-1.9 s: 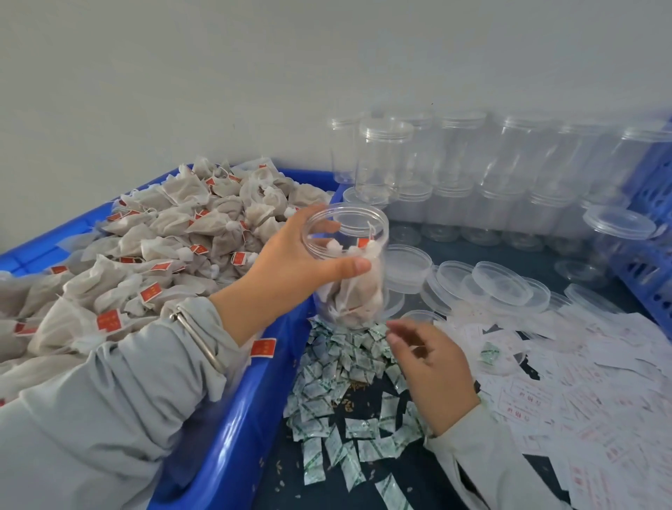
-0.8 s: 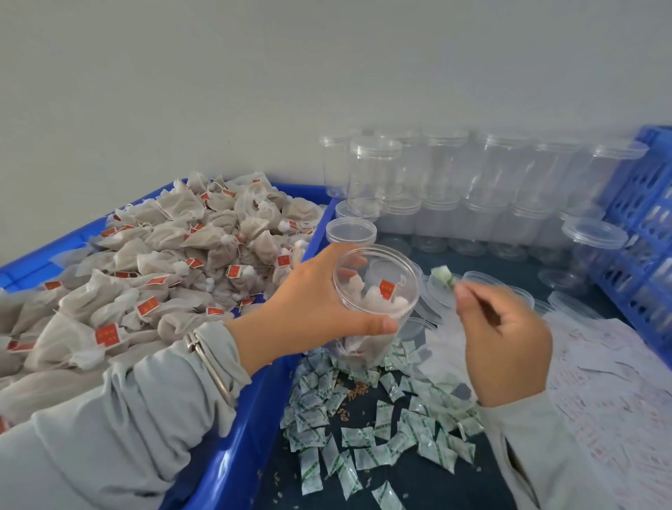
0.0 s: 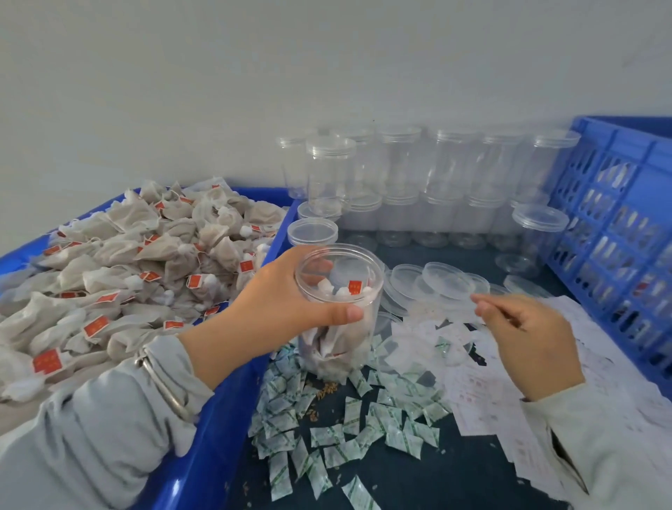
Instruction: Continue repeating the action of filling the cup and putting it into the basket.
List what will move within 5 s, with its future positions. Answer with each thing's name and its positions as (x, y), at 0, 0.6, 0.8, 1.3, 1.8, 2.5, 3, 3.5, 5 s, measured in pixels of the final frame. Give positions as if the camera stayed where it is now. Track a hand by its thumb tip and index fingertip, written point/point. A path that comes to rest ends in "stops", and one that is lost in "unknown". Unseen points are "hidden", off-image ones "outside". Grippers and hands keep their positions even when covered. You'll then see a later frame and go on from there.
clear plastic jar of tea bags: (338, 310) (398, 304) (409, 307) (413, 317) (416, 320) (416, 323) (463, 300) outside hidden
left hand: (369, 315)/(341, 250) (435, 297)/(388, 250) (448, 310)/(400, 255) (454, 328)/(414, 273) (455, 339)/(414, 269) (453, 346)/(414, 271) (505, 316)/(459, 229) outside outside
right hand: (481, 300)/(469, 295) (471, 340)/(462, 327) (487, 334)/(466, 318) (470, 332)/(477, 328) (512, 297)/(506, 294) (475, 290)/(454, 272) (485, 317)/(486, 289) outside unknown

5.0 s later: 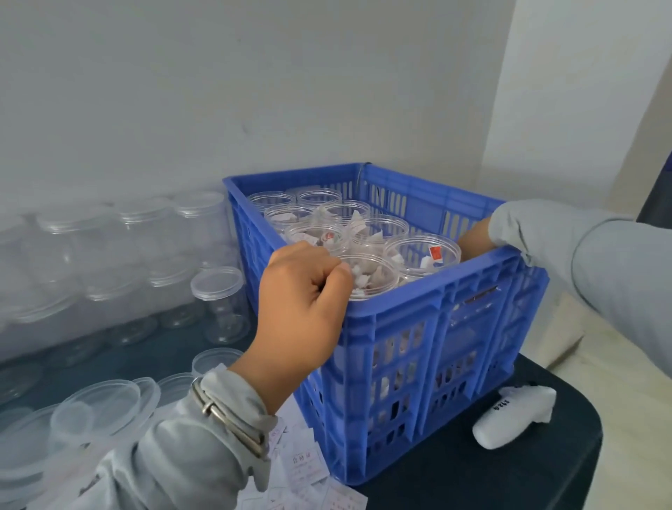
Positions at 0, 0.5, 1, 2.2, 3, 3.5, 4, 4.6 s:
left hand: (339, 260)/(310, 297) (307, 273)/(324, 282) outside outside outside outside outside outside

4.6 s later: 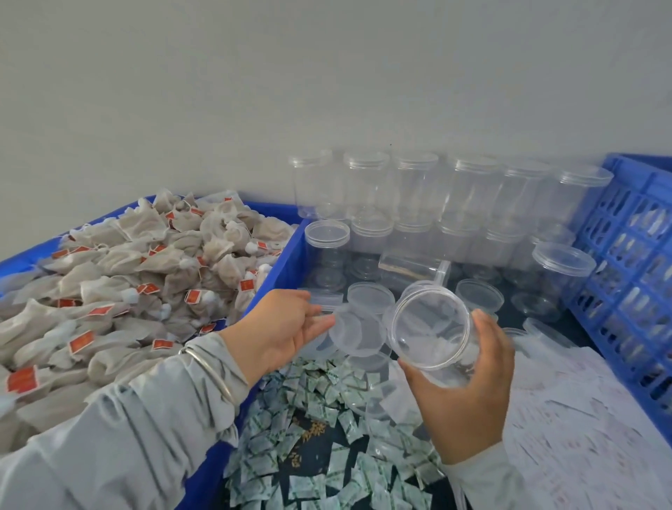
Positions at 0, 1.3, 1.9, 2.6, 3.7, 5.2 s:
clear plastic jar: (433, 336) (319, 403) (343, 385) (342, 387) (327, 406) (313, 399)
tea bag with red tag: hidden (228, 274) (281, 241) (340, 417) (304, 425) hidden
tea bag with red tag: hidden hidden hidden hidden (226, 297) (315, 419)
left hand: (316, 313)/(313, 297) (220, 300)/(232, 292) (274, 248)/(281, 233) (260, 252)/(262, 247) (215, 286)/(208, 293) (245, 331)/(257, 309)
right hand: (394, 361)/(470, 309) (315, 446)/(333, 358) (315, 455)/(352, 346) (305, 434)/(350, 353) (303, 476)/(323, 367) (281, 479)/(322, 370)

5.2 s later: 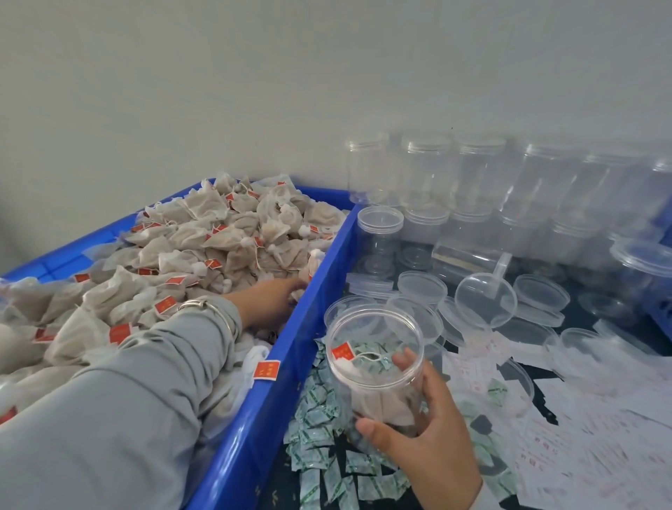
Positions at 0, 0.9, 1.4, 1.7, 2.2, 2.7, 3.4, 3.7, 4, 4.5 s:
tea bag with red tag: (301, 289) (298, 245) (381, 372) (389, 393) (387, 398) (386, 397) hidden hidden hidden hidden
tea bag with red tag: hidden hidden hidden hidden hidden (271, 284) (371, 329) (384, 375) stops
left hand: (301, 309)/(311, 289) (307, 231)/(309, 236) (381, 303)/(390, 299) (287, 237)/(294, 235) (267, 298)/(264, 294) (273, 284)/(261, 287) (371, 338)/(376, 315) (360, 297)/(367, 284) (279, 263)/(285, 260) (294, 325)/(308, 305)
right hand: (349, 449)/(384, 351) (354, 455)/(388, 349) (354, 443)/(394, 343) (355, 438)/(385, 352) (357, 449)/(384, 350) (346, 435)/(386, 352) (356, 452)/(384, 353) (353, 445)/(379, 356) (352, 449)/(379, 360) (348, 449)/(375, 360)

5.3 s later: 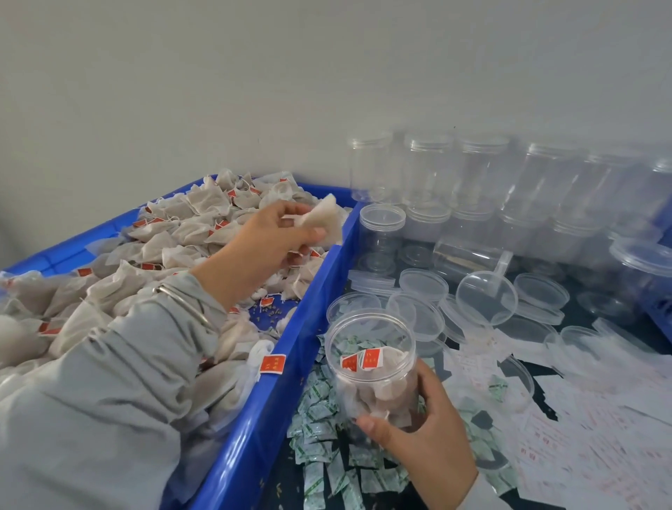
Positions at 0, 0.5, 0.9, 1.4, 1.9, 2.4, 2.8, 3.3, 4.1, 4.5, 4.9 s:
clear plastic jar: (373, 381) (374, 384) (375, 385) (386, 376) (403, 350) (376, 294) (386, 301) (414, 330) (430, 367) stops
tea bag with red tag: (390, 373) (396, 375) (396, 373) (404, 366) hidden hidden hidden hidden hidden hidden hidden
tea bag with red tag: (323, 221) (366, 351) (366, 364) (368, 365) hidden hidden hidden hidden hidden hidden hidden
small green desiccant packet: hidden hidden hidden hidden hidden hidden (408, 385) (442, 288) (461, 351) (453, 352) (456, 353)
left hand: (322, 233)/(314, 213) (366, 319)/(398, 295) (386, 321)/(412, 301) (382, 289)/(395, 287) (427, 362)/(433, 295) (406, 302)/(372, 248) (410, 334)/(380, 240) (435, 377)/(427, 271) (473, 401)/(443, 303) (473, 402)/(436, 308) (466, 402)/(436, 308)
right hand: (347, 438)/(380, 355) (359, 434)/(386, 353) (350, 433)/(383, 354) (363, 425)/(390, 348) (378, 405)/(398, 333) (372, 421)/(364, 393) (406, 395)/(394, 381) (463, 277)/(461, 270) (547, 323)/(533, 309) (540, 430)/(534, 408) (520, 436)/(536, 423)

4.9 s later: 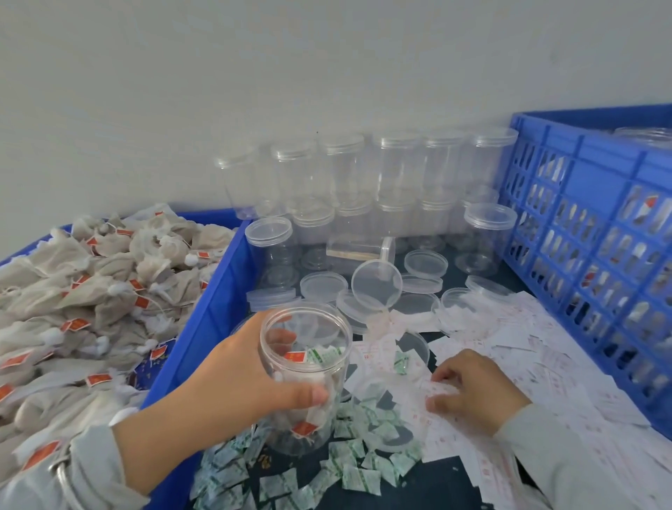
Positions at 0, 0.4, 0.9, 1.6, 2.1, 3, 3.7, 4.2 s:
clear plastic jar: (302, 376) (302, 377) (300, 380) (295, 378) (353, 306) outside hidden hidden
small green desiccant packet: (324, 355) (323, 355) (322, 357) (316, 359) (373, 289) hidden hidden hidden
white paper slip with red print: hidden (432, 378) (453, 316) hidden hidden hidden hidden hidden
left hand: (330, 403)/(307, 314) (333, 403)/(309, 313) (330, 405)/(310, 317) (328, 402)/(304, 310) (403, 359)/(363, 236) outside outside outside
right hand: (420, 403)/(429, 387) (429, 373)/(438, 385) (448, 312)/(439, 305) (329, 334)/(295, 316) (387, 328)/(382, 307) outside outside outside

